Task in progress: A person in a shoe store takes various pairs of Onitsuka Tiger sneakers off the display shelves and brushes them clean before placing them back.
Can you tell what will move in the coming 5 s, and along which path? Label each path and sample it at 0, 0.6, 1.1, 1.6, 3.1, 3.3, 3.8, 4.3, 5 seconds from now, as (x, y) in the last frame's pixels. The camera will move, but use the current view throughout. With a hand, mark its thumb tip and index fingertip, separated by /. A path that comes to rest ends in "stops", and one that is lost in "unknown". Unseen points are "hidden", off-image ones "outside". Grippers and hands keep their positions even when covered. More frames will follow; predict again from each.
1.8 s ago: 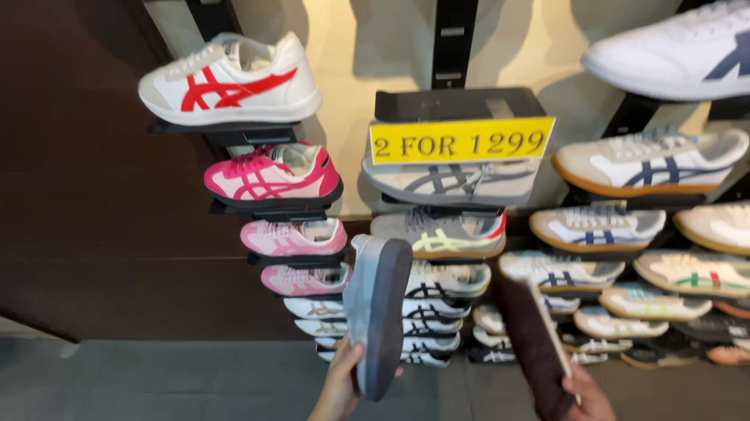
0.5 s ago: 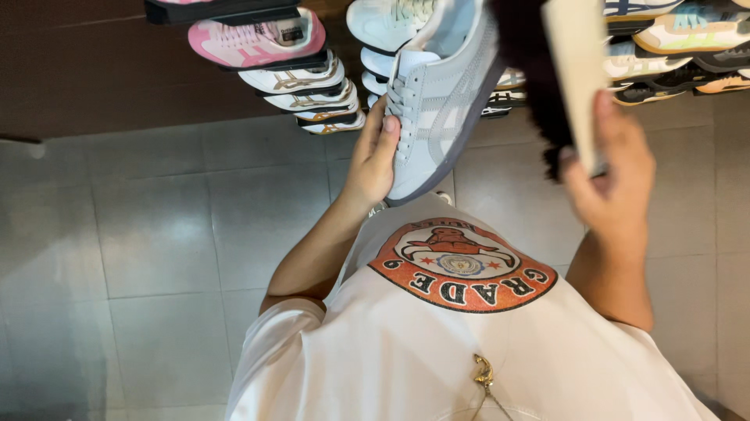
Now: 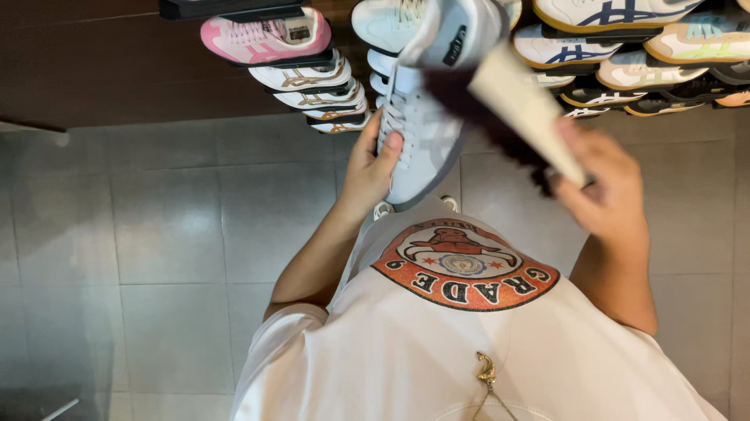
light grey sneaker with dark sole: (431, 105) (400, 93) (403, 113) (391, 93) (384, 103) (401, 97) (444, 126) (433, 121) (443, 133)
hand brush with dark bristles: (513, 119) (462, 209) (495, 119) (475, 168) (488, 205) (486, 167) (535, 72) (512, 136) (550, 111)
left hand: (398, 142)/(392, 107) (385, 138)/(381, 111) (374, 135)/(410, 124) (362, 128)/(396, 107) (376, 139)/(375, 114) (395, 151)/(383, 122) (440, 173)/(410, 128) (431, 170)/(405, 118) (423, 184)/(401, 122)
right hand: (557, 180)/(562, 138) (519, 229)/(489, 202) (523, 182)/(535, 133) (530, 206)/(507, 173) (553, 230)/(506, 203) (546, 201)/(513, 164) (567, 147)/(586, 87) (568, 180)/(560, 140) (582, 170)/(602, 113)

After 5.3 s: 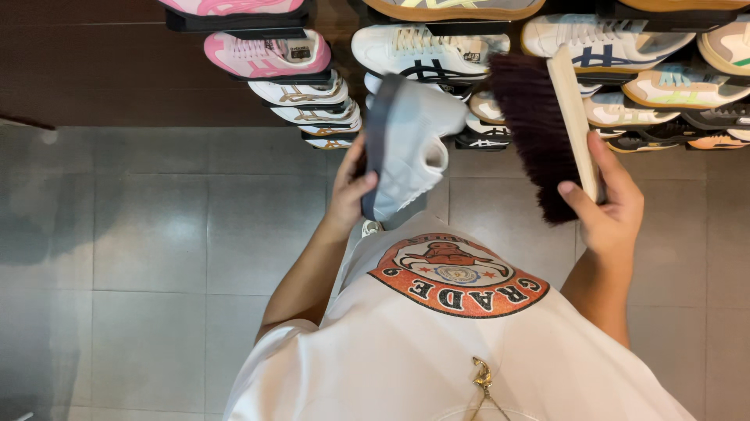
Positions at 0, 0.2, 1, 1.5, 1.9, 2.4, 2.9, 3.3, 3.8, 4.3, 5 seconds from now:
light grey sneaker with dark sole: (408, 143) (377, 136) (372, 147) (340, 136) (371, 138) (361, 130) (369, 136) (385, 144) (374, 144) (358, 132) (373, 121)
hand brush with dark bristles: (551, 131) (543, 133) (512, 132) (481, 228) (501, 141) (460, 207) (495, 151) (489, 155) (509, 152) stops
left hand: (378, 179)/(367, 135) (350, 151)/(406, 140) (338, 164)/(396, 148) (303, 167)/(367, 130) (347, 167)/(399, 138) (341, 152)/(376, 131) (366, 193)/(369, 142) (398, 215)/(380, 158) (380, 171)/(387, 140) (356, 144)/(366, 131) (400, 164)/(353, 124)
right hand: (565, 192)/(595, 146) (556, 198)/(595, 155) (537, 191)/(551, 149) (532, 251)/(504, 225) (527, 198)/(537, 155) (510, 239)/(491, 208) (523, 202)/(534, 168) (517, 205)/(524, 170) (530, 210)/(555, 172) (542, 205)/(540, 165) (532, 206)/(542, 167)

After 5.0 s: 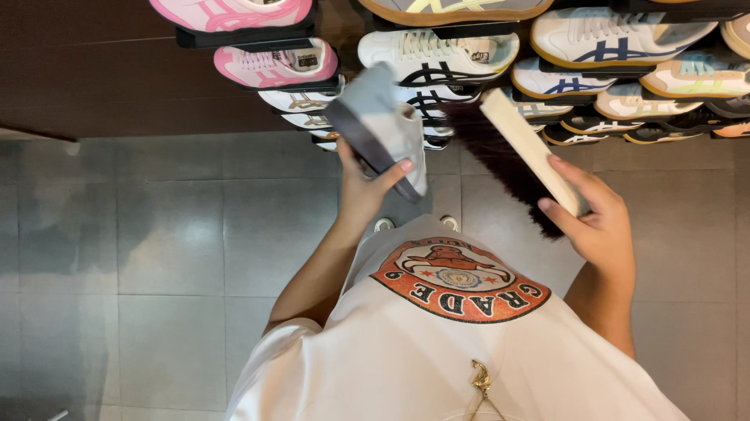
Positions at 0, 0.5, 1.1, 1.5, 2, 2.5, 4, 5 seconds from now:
light grey sneaker with dark sole: (381, 129) (405, 143) (403, 149) (403, 150) (404, 153) (408, 158) (365, 116) (335, 170)
hand brush with dark bristles: (518, 158) (554, 125) (490, 159) (477, 177) (518, 150) (497, 163) (471, 203) outside
left hand: (408, 171)/(360, 132) (408, 178)/(387, 130) (416, 181)/(381, 136) (419, 184)/(386, 140) (416, 188)/(383, 145) (422, 190)/(393, 145) (361, 135)/(377, 133) (313, 178)/(338, 176)
right hand: (545, 208)/(554, 170) (567, 189)/(589, 150) (530, 211)/(519, 174) (518, 218)/(507, 191) (550, 201)/(561, 173) (537, 209)/(533, 180) (516, 239)/(498, 208) outside

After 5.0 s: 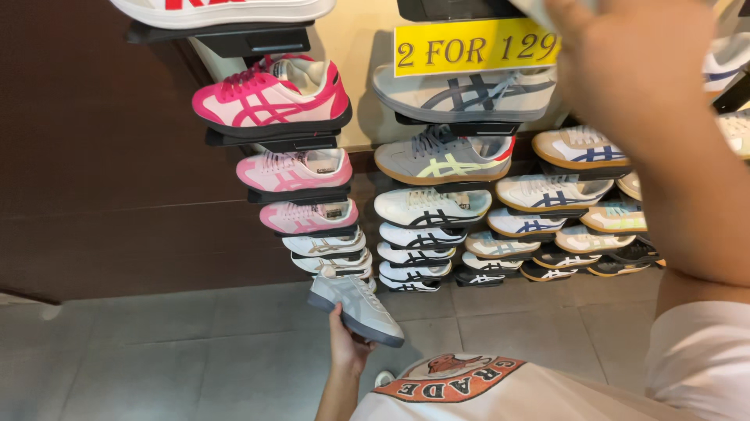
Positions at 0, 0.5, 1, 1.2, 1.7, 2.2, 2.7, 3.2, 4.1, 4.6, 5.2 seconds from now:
light grey sneaker with dark sole: (355, 306) (351, 301) (361, 283) (403, 291) (488, 249) (533, 30) outside (486, 17) hidden hidden hidden
hand brush with dark bristles: (537, 12) (567, 112) (592, 197) (601, 227) (662, 218) (717, 68) outside (664, 60) (622, 112) (611, 199) (595, 246)
cream sneaker with dark grey stripes: (466, 94) (466, 94) (466, 94) (466, 94) (466, 94) (466, 94) (466, 94) (466, 94) (491, 110) (460, 205) (428, 255)
left hand: (341, 311)/(360, 310) (336, 303)/(351, 294) (331, 296)/(372, 282) (370, 295)/(411, 287) (414, 252)/(433, 218) outside/(438, 1) outside (375, 8)/(391, 8) (423, 126)/(397, 90) (439, 244)/(392, 188) (413, 314)/(341, 255)

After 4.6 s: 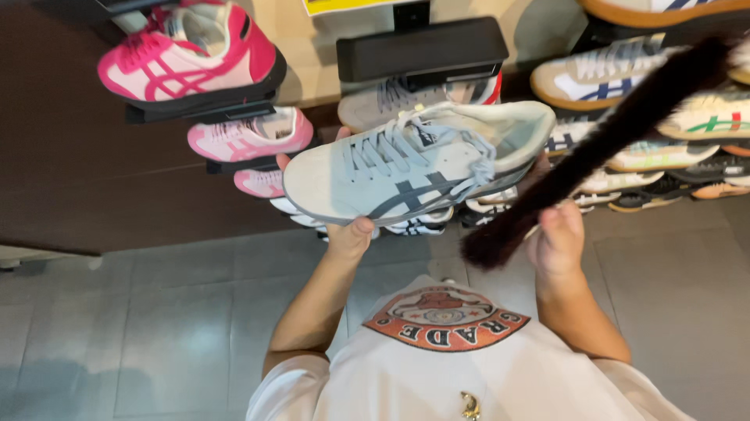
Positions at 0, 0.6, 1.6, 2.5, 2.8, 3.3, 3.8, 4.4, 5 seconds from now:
hand brush with dark bristles: (598, 152) (553, 223) (481, 280) (509, 231) (457, 255) (579, 229) (545, 302) (496, 206) (500, 186)
cream sneaker with dark grey stripes: (416, 166) (369, 232) (359, 277) (395, 224) (407, 219) (404, 218) (381, 242) (427, 260) (428, 255)
left hand: (375, 222)/(328, 155) (338, 304)/(266, 240) (324, 328)/(276, 265) (357, 283)/(332, 249) (389, 278)/(360, 245) (317, 274)/(339, 228) (324, 250)/(359, 221) (391, 233)/(440, 232) (390, 225)/(417, 215)
right hand: (556, 209)/(552, 171) (525, 278)/(495, 222) (478, 312)/(461, 279) (526, 287)/(528, 255) (490, 317)/(488, 287) (571, 275)/(607, 241) (578, 347)/(591, 303) (531, 254)/(525, 215) (530, 232)/(518, 189)

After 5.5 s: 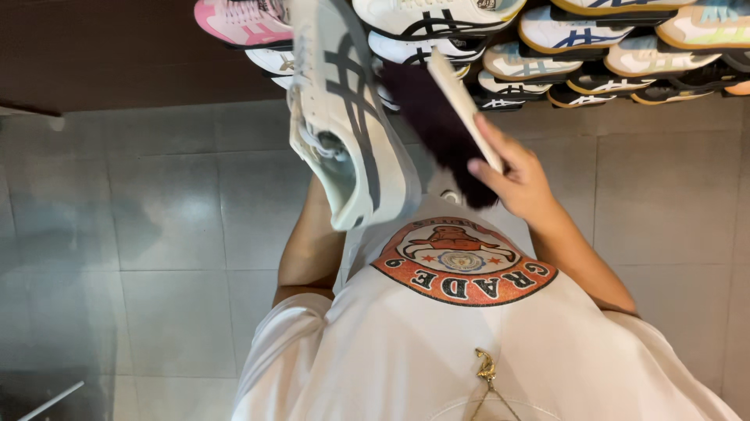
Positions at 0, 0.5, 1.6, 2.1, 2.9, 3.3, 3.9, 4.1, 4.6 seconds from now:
hand brush with dark bristles: (445, 126) (443, 163) hidden hidden (426, 106) (382, 120) (427, 140) (424, 130) (473, 169)
cream sneaker with dark grey stripes: (349, 115) (354, 100) (365, 148) (334, 148) (322, 119) (331, 91) (388, 98) (404, 87) (361, 115)
left hand: (349, 168)/(360, 194) (315, 87)/(349, 61) (307, 138)/(339, 128) (275, 137)/(306, 123) (259, 125)/(302, 102) (343, 115)/(345, 102) (415, 157)/(365, 111) (431, 158)/(380, 110) (389, 166)/(346, 117)
right hand: (475, 177)/(483, 132) (461, 192)/(449, 148) unknown

